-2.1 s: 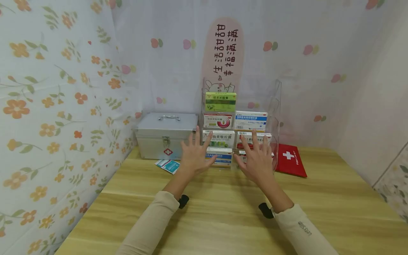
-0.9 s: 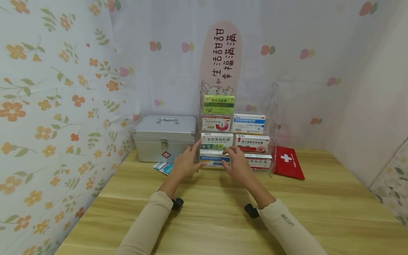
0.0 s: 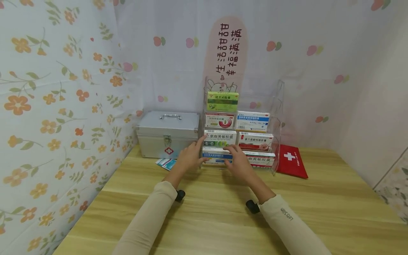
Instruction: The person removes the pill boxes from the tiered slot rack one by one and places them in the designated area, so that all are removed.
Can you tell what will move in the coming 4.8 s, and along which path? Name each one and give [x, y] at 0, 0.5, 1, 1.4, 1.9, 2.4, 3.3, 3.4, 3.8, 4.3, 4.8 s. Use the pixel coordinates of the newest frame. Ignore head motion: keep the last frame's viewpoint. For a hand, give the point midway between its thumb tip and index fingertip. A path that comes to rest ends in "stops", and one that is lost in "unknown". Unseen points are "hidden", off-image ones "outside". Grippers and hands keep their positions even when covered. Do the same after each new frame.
blue, white and yellow pill box: [217, 156] [217, 156] [216, 156] [217, 156] [217, 155] [220, 153] [234, 157] [232, 161] [231, 171] [231, 174] [226, 176]
right hand: [225, 155] [227, 157] [227, 158] [229, 158] [229, 156] [231, 153] [246, 156] [246, 158] [246, 166] [246, 170] [240, 173]

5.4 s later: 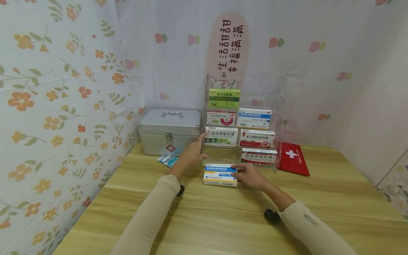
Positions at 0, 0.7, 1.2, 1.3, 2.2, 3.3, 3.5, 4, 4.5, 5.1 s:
white pill box with red and green bands: [259, 157] [259, 157] [259, 157] [259, 157] [259, 157] [255, 156] [254, 157] [254, 155] [253, 149] [254, 159]
right hand: [233, 172] [228, 173] [235, 169] [238, 170] [266, 158] [265, 160] [265, 161] [265, 157] [266, 152] [268, 157]

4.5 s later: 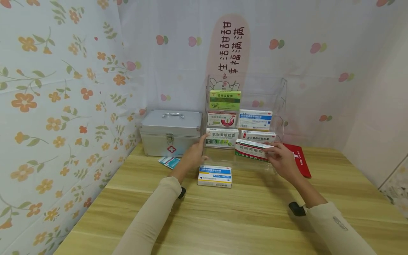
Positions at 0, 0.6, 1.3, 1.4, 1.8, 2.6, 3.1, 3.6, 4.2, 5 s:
white pill box with red and green bands: [253, 150] [254, 160] [255, 175] [255, 175] [252, 178] stops
right hand: [267, 153] [269, 158] [269, 168] [268, 168] [265, 172] [263, 175] [263, 175] [266, 173] [268, 157] [267, 143]

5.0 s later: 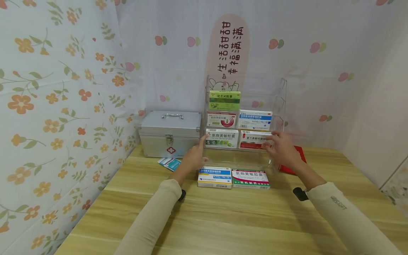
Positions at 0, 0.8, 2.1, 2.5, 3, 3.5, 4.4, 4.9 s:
red and white pill box: [257, 140] [256, 141] [259, 137] [262, 133] [264, 131] [265, 131] [262, 137] [259, 142]
right hand: [267, 144] [269, 144] [273, 141] [275, 137] [277, 136] [279, 135] [279, 135] [277, 140]

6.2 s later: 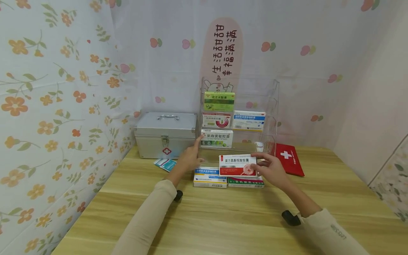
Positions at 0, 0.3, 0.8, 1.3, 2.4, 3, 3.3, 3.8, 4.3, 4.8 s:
red and white pill box: [238, 166] [236, 170] [234, 176] [231, 186] [220, 196] [213, 195] stops
right hand: [253, 161] [251, 164] [248, 169] [245, 177] [236, 189] [230, 191] [229, 192] [228, 192] [229, 190] [233, 184]

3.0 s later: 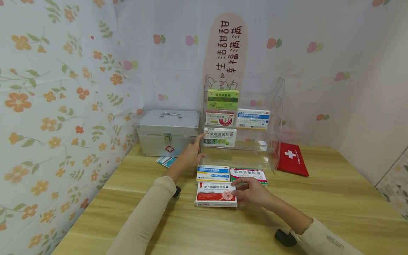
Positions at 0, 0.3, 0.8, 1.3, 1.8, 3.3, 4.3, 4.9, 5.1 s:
right hand: [233, 191] [232, 191] [231, 192] [232, 190] [236, 183] [238, 154] [234, 141] [231, 139] [231, 139]

